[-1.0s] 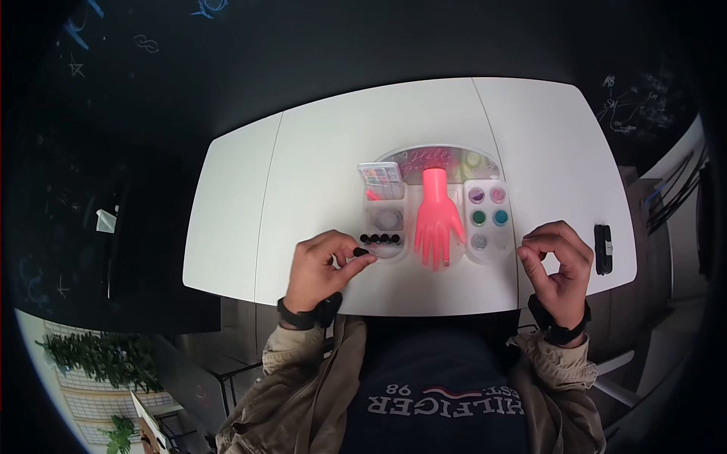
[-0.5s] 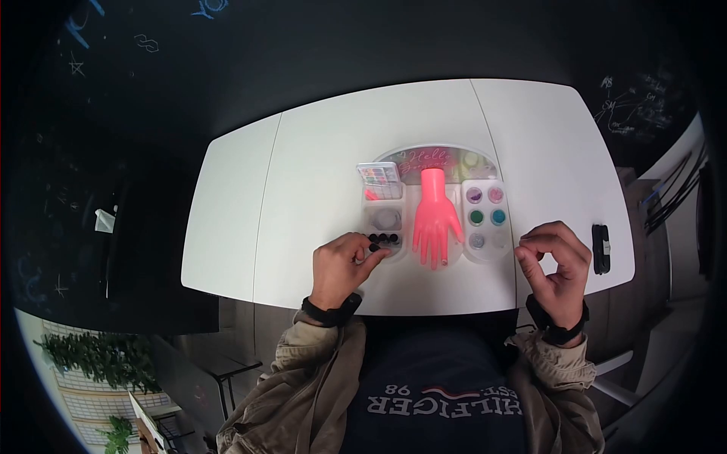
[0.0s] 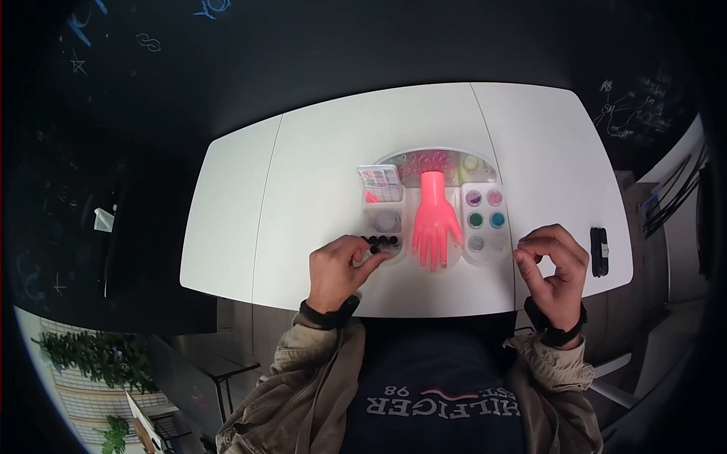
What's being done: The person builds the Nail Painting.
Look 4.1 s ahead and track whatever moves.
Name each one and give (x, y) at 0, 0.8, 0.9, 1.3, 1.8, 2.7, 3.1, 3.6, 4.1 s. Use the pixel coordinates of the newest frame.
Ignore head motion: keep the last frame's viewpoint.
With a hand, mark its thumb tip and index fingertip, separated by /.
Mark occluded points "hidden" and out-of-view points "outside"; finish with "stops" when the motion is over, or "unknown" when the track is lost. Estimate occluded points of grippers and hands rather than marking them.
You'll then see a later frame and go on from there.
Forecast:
left hand: (384, 254)/(363, 252) (397, 316)/(386, 315) (402, 325)/(391, 322) (421, 344)/(412, 339) (430, 362)/(427, 357) (428, 361)/(428, 351) (425, 363)/(425, 355) stops
right hand: (515, 253)/(523, 250) (528, 291)/(535, 294) (529, 305)/(535, 310) (499, 314)/(507, 324) (491, 317)/(498, 327) (489, 316)/(495, 326) (487, 315)/(491, 322) (490, 309)/(493, 308) (570, 239)/(578, 230)

